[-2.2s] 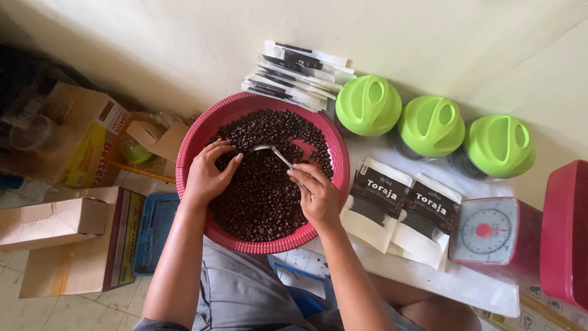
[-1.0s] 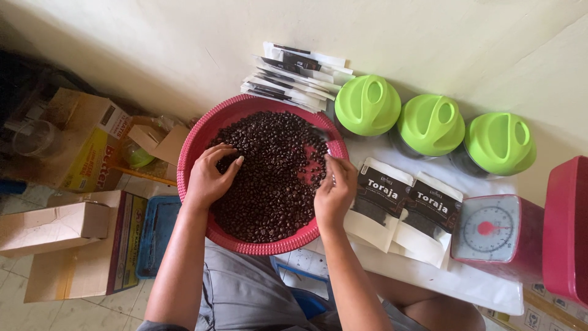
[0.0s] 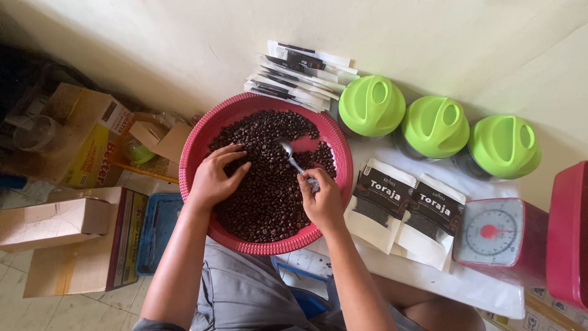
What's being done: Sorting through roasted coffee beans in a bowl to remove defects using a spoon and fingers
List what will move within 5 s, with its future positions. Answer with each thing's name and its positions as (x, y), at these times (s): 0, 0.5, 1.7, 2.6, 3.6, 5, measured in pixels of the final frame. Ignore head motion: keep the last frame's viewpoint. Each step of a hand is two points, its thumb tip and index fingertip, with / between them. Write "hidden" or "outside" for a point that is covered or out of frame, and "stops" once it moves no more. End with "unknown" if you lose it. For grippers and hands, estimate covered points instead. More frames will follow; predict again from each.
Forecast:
left hand: (248, 168)/(245, 155) (254, 175)/(255, 156) (238, 155)/(235, 147) stops
right hand: (298, 178)/(302, 180) (293, 179)/(300, 176) (316, 171)/(319, 174) stops

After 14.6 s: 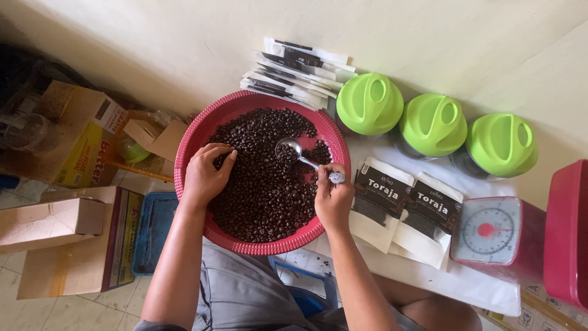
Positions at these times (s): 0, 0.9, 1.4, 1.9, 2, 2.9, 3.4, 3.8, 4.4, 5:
metal spoon: (307, 161) (308, 158) (309, 158) (310, 158) (310, 158) (310, 158) (311, 161) (328, 164) outside outside
left hand: (235, 154)/(233, 151) (234, 154)/(232, 151) (234, 155)/(233, 151) (234, 155)/(232, 152) (234, 156)/(232, 152) (234, 155)/(232, 152) (235, 155)/(231, 152) (243, 159)/(241, 156) (279, 190)/(280, 180) (260, 198)/(258, 190)
right hand: (322, 170)/(323, 172) (322, 169)/(322, 171) (322, 170)/(323, 171) (324, 169)/(323, 170) (325, 169)/(324, 171) (326, 169)/(324, 171) (323, 167)/(324, 170) (339, 172)/(339, 174) outside outside

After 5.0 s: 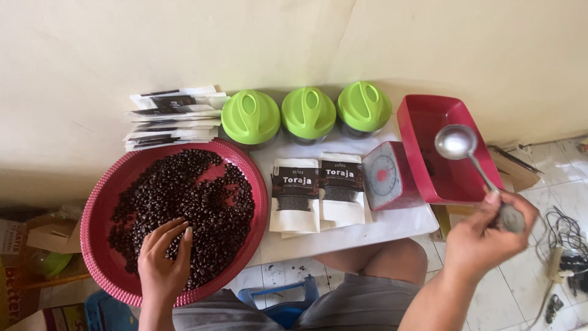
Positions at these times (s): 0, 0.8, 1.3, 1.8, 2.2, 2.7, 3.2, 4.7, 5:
metal spoon: (481, 172) (247, 186) (201, 197) (208, 198) (215, 190) (216, 187) stops
left hand: (190, 234)/(187, 228) (193, 235)/(176, 222) (198, 230)/(169, 217) (206, 233)/(183, 215) (205, 232)/(183, 216) stops
right hand: (497, 194)/(499, 196) (262, 193)/(262, 191) (219, 198)/(220, 201) (221, 194)/(225, 195) (228, 188)/(232, 190) (230, 186)/(233, 187) stops

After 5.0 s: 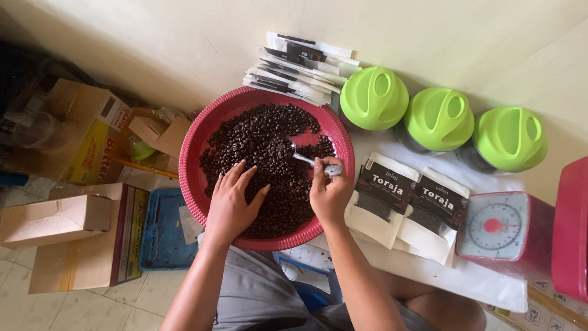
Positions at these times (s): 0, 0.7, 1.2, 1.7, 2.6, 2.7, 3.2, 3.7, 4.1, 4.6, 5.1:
metal spoon: (303, 158) (304, 156) (305, 157) (306, 156) (306, 155) (305, 157) (306, 155) (305, 156) (304, 156) (307, 159) (345, 186)
right hand: (317, 161)/(319, 165) (319, 161)/(320, 165) (320, 161)/(321, 166) (319, 160)/(320, 164) (322, 161)/(322, 165) (319, 162)/(321, 166) (322, 162)/(322, 166) (320, 162)/(321, 166) (321, 161)/(321, 165) (325, 161)/(325, 167) (364, 198)/(362, 200)

